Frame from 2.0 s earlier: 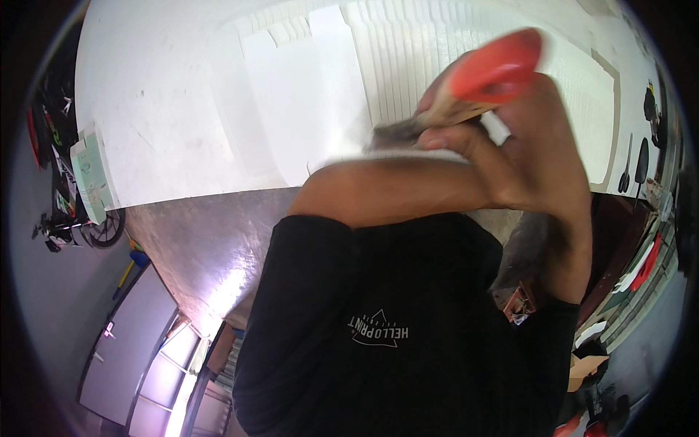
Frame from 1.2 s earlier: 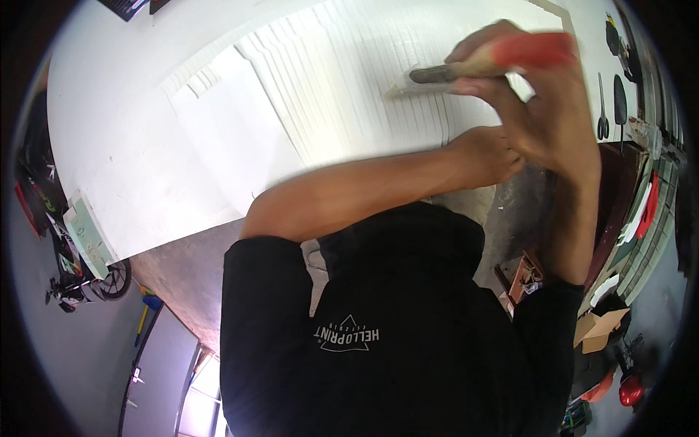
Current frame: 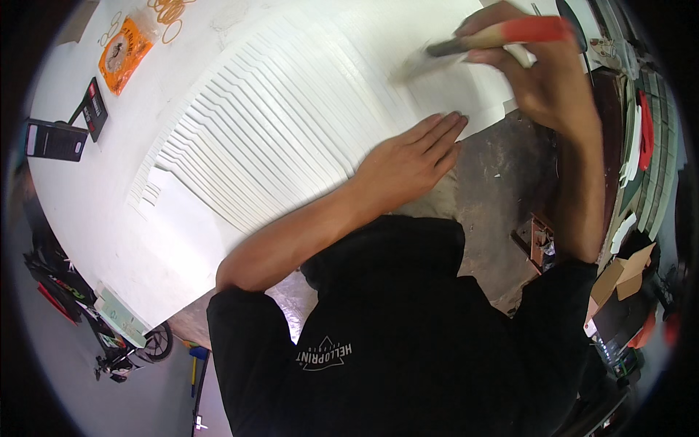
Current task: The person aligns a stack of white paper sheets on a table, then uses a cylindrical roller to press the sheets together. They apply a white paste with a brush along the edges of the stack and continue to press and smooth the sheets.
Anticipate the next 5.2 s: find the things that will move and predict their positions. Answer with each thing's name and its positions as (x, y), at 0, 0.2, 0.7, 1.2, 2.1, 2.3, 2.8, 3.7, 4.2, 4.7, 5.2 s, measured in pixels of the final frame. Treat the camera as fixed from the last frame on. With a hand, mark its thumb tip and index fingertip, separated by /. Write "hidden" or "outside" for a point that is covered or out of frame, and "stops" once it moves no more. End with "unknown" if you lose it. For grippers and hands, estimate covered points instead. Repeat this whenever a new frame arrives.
paintbrush with red-tipped wooden handle: (476, 44) (476, 80) (562, 54) (558, 56) (348, 175) (388, 110) (326, 188) (523, 56) (596, 55) (573, 58) (537, 34)
left hand: (429, 162)/(451, 143) (427, 164)/(451, 144) (418, 165)/(450, 144) (417, 167)/(453, 145) (446, 168)/(451, 149) (453, 148)/(458, 127) (417, 129)/(438, 120) (450, 157)/(453, 140) (429, 159)/(450, 136) (417, 170)/(444, 144) (417, 170)/(444, 145)
right hand: (474, 59)/(469, 41) (491, 79)/(480, 64) (554, 67)/(545, 51) (573, 63)/(566, 51) (416, 122)/(436, 105) (374, 123)/(385, 113) (349, 166)/(361, 144) (550, 56)/(544, 57) (614, 64)/(613, 63) (573, 55)/(573, 53) (551, 30)/(546, 28)

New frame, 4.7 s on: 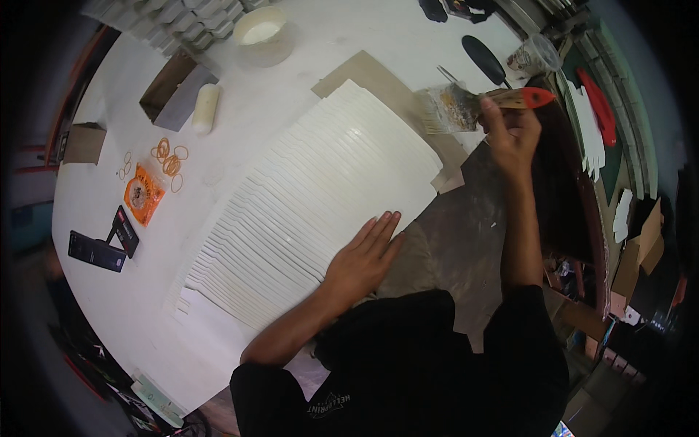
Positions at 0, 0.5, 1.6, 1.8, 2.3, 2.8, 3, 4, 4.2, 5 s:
paintbrush with red-tipped wooden handle: (481, 105) (440, 104) (405, 133) (305, 211) (229, 281) (237, 279) (220, 296) (211, 299) (232, 298) (302, 266)
left hand: (384, 259)/(399, 232) (384, 260)/(399, 234) (403, 247)/(408, 228) (419, 237)/(422, 223) (432, 219)/(442, 203) (423, 212)/(433, 193) (418, 207)/(420, 194) (428, 228)/(426, 205) (428, 227)/(423, 202) (414, 237)/(412, 214)
right hand: (478, 103)/(480, 99) (449, 94)/(448, 92) (423, 117)/(420, 112) (310, 202)/(312, 189) (227, 277)/(226, 269) (235, 282)/(229, 269) (216, 294)/(212, 283) (206, 299)/(209, 293) (229, 299)/(236, 292) (311, 265)/(310, 250)

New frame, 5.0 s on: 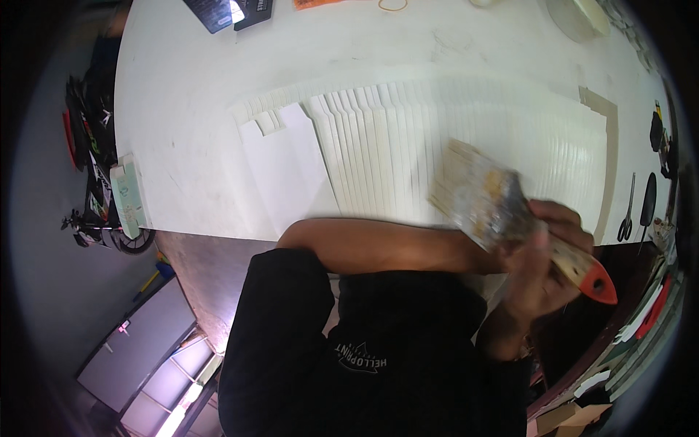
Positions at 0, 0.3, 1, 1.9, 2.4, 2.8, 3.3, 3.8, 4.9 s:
paintbrush with red-tipped wooden handle: (520, 226) (457, 173) (485, 184) hidden hidden (615, 29) (600, 21) (599, 12) hidden
left hand: (523, 257)/(539, 240) (519, 256)/(536, 240) (514, 248)/(527, 239) (509, 255)/(528, 246) (512, 259)/(529, 248) (511, 260)/(526, 249) (507, 263)/(527, 252) (507, 263)/(527, 251) (515, 266)/(540, 249)
right hand: (534, 236)/(545, 224) (450, 174)/(473, 154) (480, 188)/(499, 192) unknown

